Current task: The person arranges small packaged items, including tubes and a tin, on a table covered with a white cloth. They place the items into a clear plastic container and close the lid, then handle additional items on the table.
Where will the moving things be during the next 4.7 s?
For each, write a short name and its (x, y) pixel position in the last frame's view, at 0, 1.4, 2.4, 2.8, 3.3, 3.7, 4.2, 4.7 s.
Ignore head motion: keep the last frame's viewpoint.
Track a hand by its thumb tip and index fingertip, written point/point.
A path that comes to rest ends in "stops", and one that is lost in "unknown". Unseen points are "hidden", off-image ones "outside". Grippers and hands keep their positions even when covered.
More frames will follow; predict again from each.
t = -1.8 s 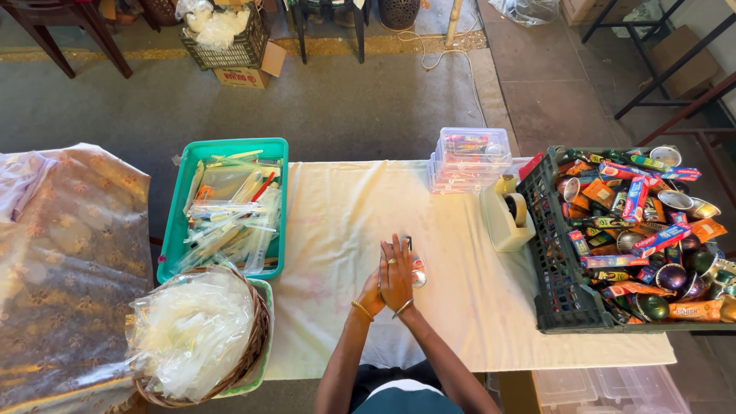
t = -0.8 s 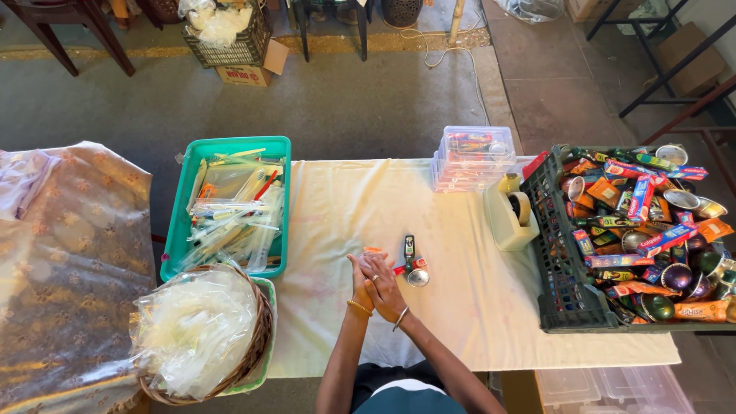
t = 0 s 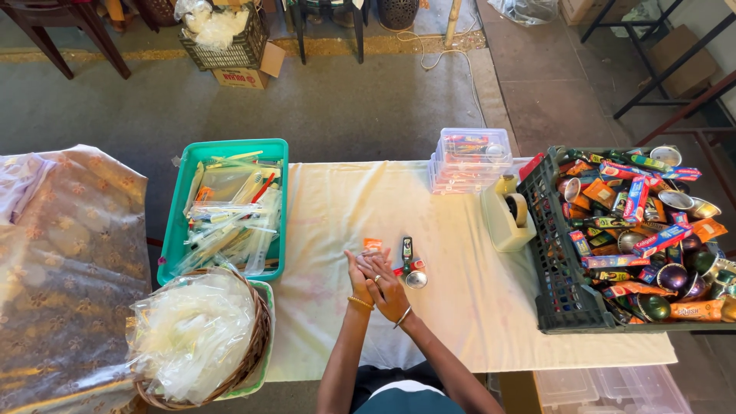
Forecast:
small orange packet: (371, 247) (387, 283) hidden hidden (389, 289) (396, 261) hidden hidden
small grey-brown wiping rag: hidden (398, 261) (383, 258) (377, 257) (405, 262) (399, 246) (387, 275) hidden
left hand: (342, 251)/(376, 251) (384, 259)/(398, 267) (355, 255)/(385, 255) (353, 259)/(381, 251) (393, 273)/(401, 266) (397, 274)/(392, 259) (385, 265)/(394, 272) (382, 260)/(403, 261)
right hand: (368, 278)/(361, 263) (403, 254)/(399, 260) (380, 269)/(373, 256) (370, 273)/(369, 253) (401, 255)/(403, 258) (411, 253)/(398, 243) (389, 261)/(391, 242) (385, 274)/(379, 259)

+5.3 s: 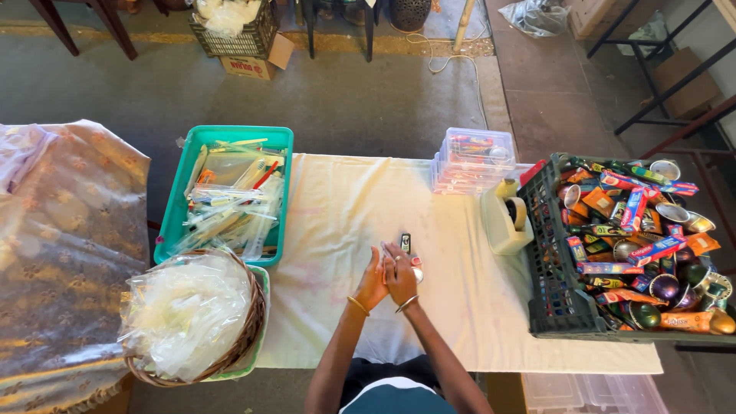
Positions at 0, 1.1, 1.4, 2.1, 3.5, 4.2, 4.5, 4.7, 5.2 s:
small orange packet: hidden hidden (386, 295) (363, 265) (349, 268) stops
small gold and silver tin bowl: (417, 275) (417, 275) (417, 275) (417, 275) (398, 266) (396, 254) (405, 236) (398, 244) (390, 242)
small grey-brown wiping rag: hidden hidden hidden (426, 273) (405, 249) (397, 242) (410, 226) (405, 237) (399, 236)
left hand: (371, 248)/(392, 252) (365, 251)/(399, 254) (393, 260)/(404, 263) (380, 270)/(365, 254) (400, 260)/(405, 270) (389, 238)/(402, 240) (415, 240)/(404, 227) (403, 242)/(396, 238) (394, 246)/(397, 244)
right hand: (392, 254)/(392, 240) (377, 273)/(375, 258) (387, 268)/(385, 261) (437, 264)/(434, 268) (414, 262)/(408, 242) (398, 255)/(400, 234) (420, 230)/(410, 225) (413, 242)/(403, 231) (399, 246)/(399, 231)

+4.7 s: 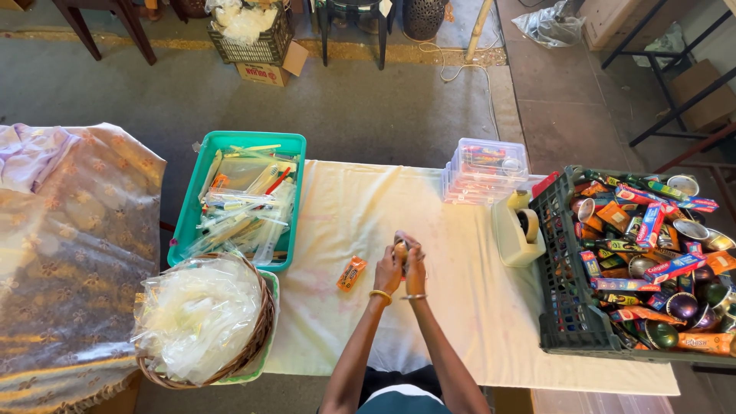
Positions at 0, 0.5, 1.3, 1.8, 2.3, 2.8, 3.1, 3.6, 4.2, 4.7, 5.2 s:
small gold and silver tin bowl: (400, 248) (393, 246) (381, 243) (386, 245) (390, 245) (384, 250) (391, 258) hidden hidden (400, 245) (394, 246)
small grey-brown wiping rag: (407, 241) (402, 240) (407, 250) (400, 250) (394, 257) (398, 257) (398, 248) (403, 242) (402, 240) (409, 270) (399, 241)
left hand: (405, 247)/(398, 242) (396, 251)/(399, 248) (382, 241)/(380, 235) (372, 236)/(390, 248) (375, 238)/(395, 254) (373, 236)/(389, 255) (384, 244)/(397, 261) (395, 247)/(406, 254) (395, 245)/(407, 251) (406, 251)/(399, 236) (393, 248)/(402, 245)
right hand: (415, 246)/(406, 236) (402, 251)/(402, 236) (413, 247)/(407, 245) (397, 257)/(401, 239) (395, 255)/(396, 248) (393, 255)/(397, 250) (397, 252)/(399, 241) (406, 248)/(407, 238) (403, 245)/(404, 236) (410, 253)/(407, 249) (400, 255)/(401, 237)

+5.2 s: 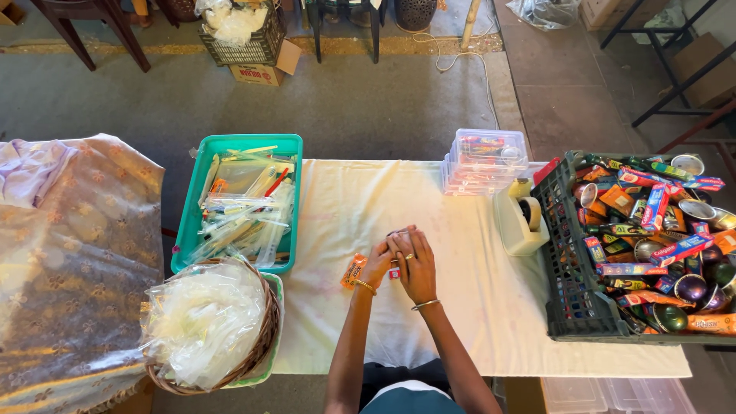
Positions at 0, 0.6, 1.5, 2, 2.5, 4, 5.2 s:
small gold and silver tin bowl: (397, 241) (420, 246) (424, 251) (426, 255) (421, 252) (408, 250) (414, 249)
small grey-brown wiping rag: (401, 237) (427, 238) (412, 242) (427, 270) (426, 236) (420, 255) (419, 257)
left hand: (396, 243)/(405, 240) (420, 268)/(429, 241) (420, 262)/(416, 257) (423, 264)/(433, 246) (416, 260)/(424, 241) (400, 241)/(409, 245) (411, 254)/(413, 268)
right hand: (403, 251)/(403, 232) (438, 240)/(431, 237) (423, 240)/(427, 232) (439, 241)/(419, 246) (440, 236)/(423, 232) (429, 245)/(427, 237) (409, 252)/(398, 240)

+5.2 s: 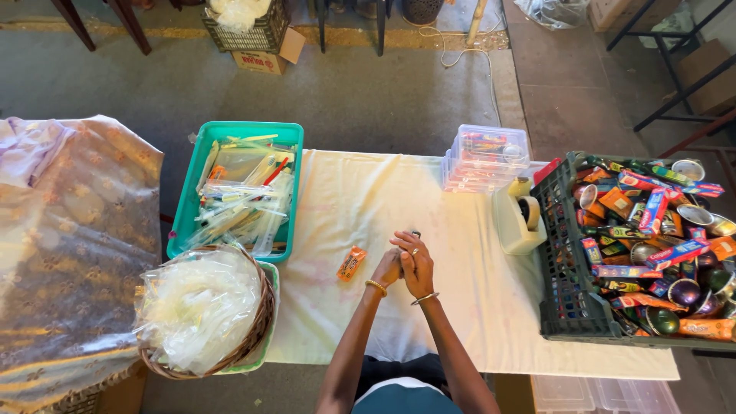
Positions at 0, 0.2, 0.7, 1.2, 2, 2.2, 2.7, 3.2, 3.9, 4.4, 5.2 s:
small gold and silver tin bowl: (410, 247) (411, 247) (386, 258) (331, 257) stops
dark green miniature bottle: (416, 235) (416, 235) (416, 235) (408, 240) (395, 249) (396, 251) (390, 253) (387, 250) (392, 250) (431, 244) (422, 251)
small grey-brown wiping rag: (415, 254) (415, 255) (403, 283) (407, 244) (409, 264) (428, 248) (409, 260) (410, 258) (428, 251) (416, 244) (415, 244)
left hand: (407, 251)/(408, 265) (415, 256)/(416, 252) (386, 260)/(391, 243) (346, 262)/(328, 253) (401, 255)/(400, 236) (394, 247)/(394, 242) (394, 254)/(395, 247) (389, 251)/(390, 245) (389, 256)/(392, 244) (411, 264)/(421, 245) (411, 268)/(409, 252)
right hand: (406, 249)/(395, 237) (426, 239)/(411, 234) (402, 261)/(401, 257) (405, 245)/(413, 245) (420, 248)/(419, 263) (439, 246)/(433, 254) (414, 252)/(412, 255) (418, 249)/(417, 246) (442, 245)/(432, 241) (430, 242)/(415, 241) (427, 241)/(415, 243)

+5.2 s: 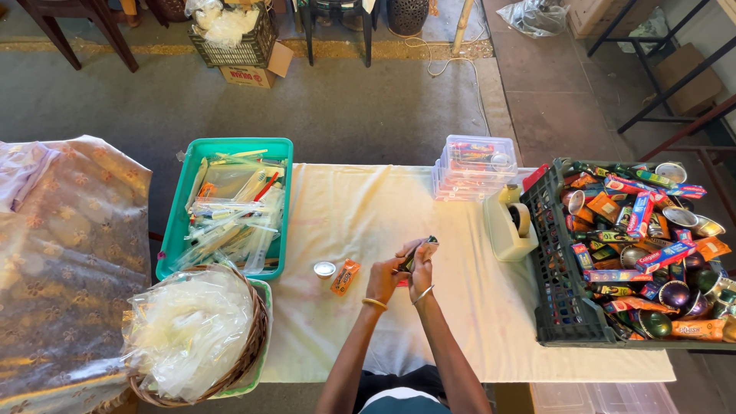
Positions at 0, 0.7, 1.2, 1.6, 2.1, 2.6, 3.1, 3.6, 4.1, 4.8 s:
dark green miniature bottle: (416, 255) (419, 259) (412, 261) (413, 259) (415, 264) (402, 248) (388, 257) (388, 263) (390, 269) (395, 270)
small grey-brown wiping rag: (411, 248) (418, 246) (424, 244) (434, 254) (436, 252) (398, 271) (399, 272) (395, 277) (402, 285) (405, 285)
left hand: (408, 273)/(405, 257) (412, 277)/(413, 263) (398, 262)/(406, 268) (407, 263)/(405, 261) (404, 260)/(405, 278) (387, 245)/(384, 230) (395, 256)/(394, 249) (391, 255)/(390, 250) (391, 264)/(390, 264) (389, 258)/(389, 255)
right hand: (422, 245)/(411, 247) (424, 245)/(416, 254) (440, 235)/(427, 241) (439, 241)/(432, 242) (438, 245)/(428, 245) (402, 260)/(396, 265) (392, 268)/(391, 272) (382, 278)/(389, 272) (388, 278)/(391, 286) (390, 283)/(392, 288)

